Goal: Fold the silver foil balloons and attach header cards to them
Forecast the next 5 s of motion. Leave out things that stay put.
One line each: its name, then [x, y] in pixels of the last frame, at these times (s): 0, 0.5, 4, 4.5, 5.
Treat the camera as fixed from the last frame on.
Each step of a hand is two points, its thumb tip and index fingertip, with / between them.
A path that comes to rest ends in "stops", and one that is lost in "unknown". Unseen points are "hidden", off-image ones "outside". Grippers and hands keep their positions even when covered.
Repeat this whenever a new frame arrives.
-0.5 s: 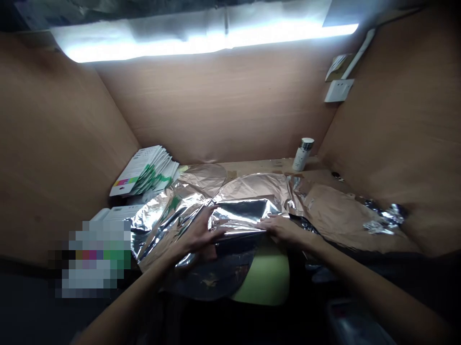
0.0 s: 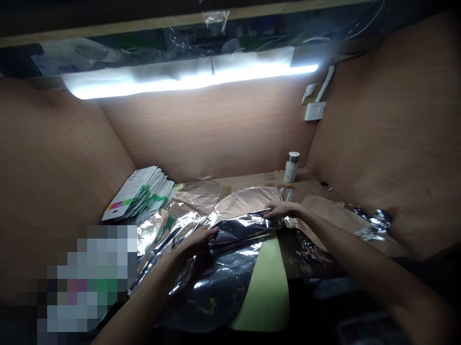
silver foil balloon: [241, 229] [252, 227] [268, 266] [245, 265] [256, 300]
right hand: [267, 222]/[269, 225] [264, 219]/[263, 211] [255, 249]/[241, 250] [255, 254]/[253, 252] [252, 268]/[251, 265]

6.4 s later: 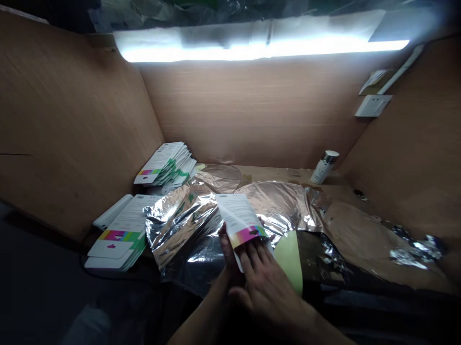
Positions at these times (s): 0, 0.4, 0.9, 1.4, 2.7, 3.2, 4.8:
white header card sleeve with colorful stripe: [241, 222] [260, 246] [258, 246] [259, 246] [244, 224] [242, 226] [245, 238]
left hand: [232, 223]/[251, 211] [261, 271]/[264, 249] [254, 283]/[257, 282] [253, 267]/[250, 278] [238, 239]/[237, 247] [237, 240]/[237, 245] [239, 255]/[240, 245]
right hand: [233, 285]/[239, 248] [255, 312]/[253, 293] [277, 283]/[276, 285] [272, 268]/[274, 269] [279, 234]/[279, 237] [278, 231]/[278, 234] [273, 240]/[278, 229]

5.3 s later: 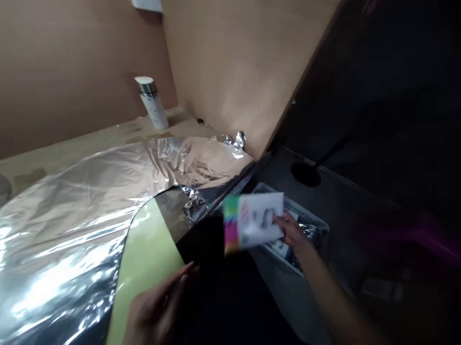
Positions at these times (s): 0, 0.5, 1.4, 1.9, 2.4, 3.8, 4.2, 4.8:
white header card sleeve with colorful stripe: [254, 220] [285, 221] [303, 218] hidden hidden hidden hidden hidden
silver foil balloon: [108, 187] [108, 187] [131, 168] [120, 181] [112, 183] [84, 204] [84, 221] [3, 305]
left hand: [193, 285]/[194, 276] [174, 256]/[177, 244] [223, 193]/[220, 188] [224, 178]/[224, 190] [170, 136]/[168, 134] [116, 216]/[124, 211] [122, 233]/[104, 219] [93, 315]/[78, 276]
right hand: [270, 220]/[269, 217] [275, 206]/[275, 208] [259, 193]/[257, 190] [292, 154]/[270, 143] [197, 155]/[196, 148] [76, 189]/[95, 179] unknown

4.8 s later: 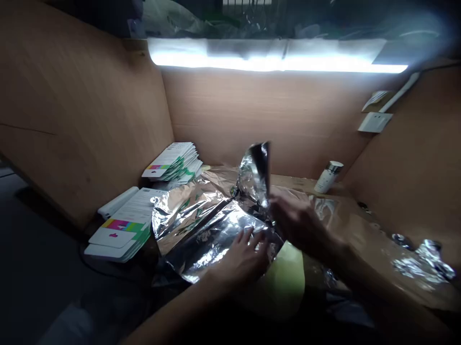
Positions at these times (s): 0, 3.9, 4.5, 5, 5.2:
silver foil balloon: [227, 218] [237, 240] [234, 250] [234, 207] [238, 217]
left hand: [269, 260]/[275, 236] [203, 216]/[208, 201] [201, 283]/[223, 274] [215, 217]/[209, 213] [221, 233]/[216, 221]
right hand: [272, 214]/[264, 212] [278, 255]/[262, 253] [283, 278]/[260, 264] [261, 213]/[264, 225] [275, 227]/[277, 230]

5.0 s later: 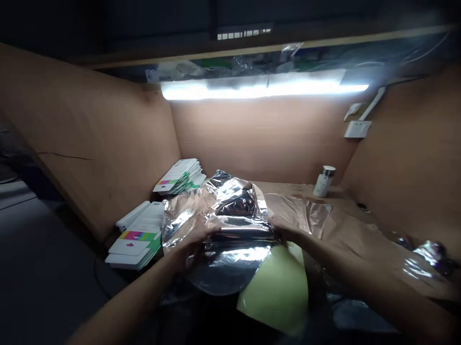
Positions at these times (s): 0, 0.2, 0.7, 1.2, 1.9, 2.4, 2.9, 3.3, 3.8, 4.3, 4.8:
silver foil balloon: [236, 213] [241, 222] [245, 228] [244, 231] [263, 236] [249, 251] [247, 239] [239, 236] [240, 240] [244, 228] [245, 229]
left hand: [220, 222]/[215, 219] [226, 236]/[221, 227] [226, 245]/[223, 226] [244, 280]/[246, 246] [224, 196]/[232, 192] [233, 302]/[245, 267] [222, 260]/[220, 270] [222, 253]/[226, 244] [213, 263]/[222, 258] [239, 216]/[237, 215] [239, 217]/[232, 222]
right hand: [262, 217]/[266, 228] [276, 229]/[278, 233] [251, 222]/[252, 211] [274, 278]/[259, 243] [273, 280]/[262, 247] [276, 291]/[267, 290] [282, 265]/[272, 252] [258, 271]/[248, 241] [266, 265]/[258, 262] [262, 229]/[265, 234] [278, 217]/[281, 214]

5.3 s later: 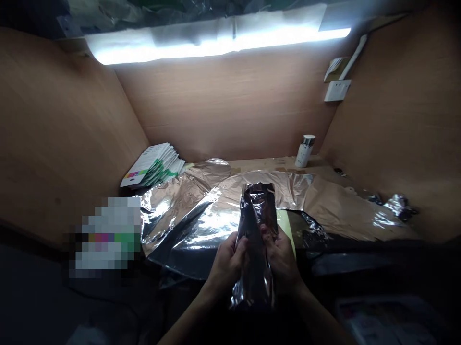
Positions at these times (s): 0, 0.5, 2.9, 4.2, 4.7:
silver foil balloon: [256, 244] [279, 287] [235, 293] [294, 280] [252, 277]
white header card sleeve with colorful stripe: hidden hidden [145, 232] [222, 229] [219, 219]
left hand: [247, 240]/[250, 244] [252, 266]/[256, 264] [115, 249]/[106, 259] [203, 248]/[240, 224] [216, 261]/[242, 251]
right hand: [263, 228]/[259, 227] [283, 263]/[278, 257] [243, 261]/[236, 250] [274, 248]/[256, 250] [256, 252]/[247, 255]

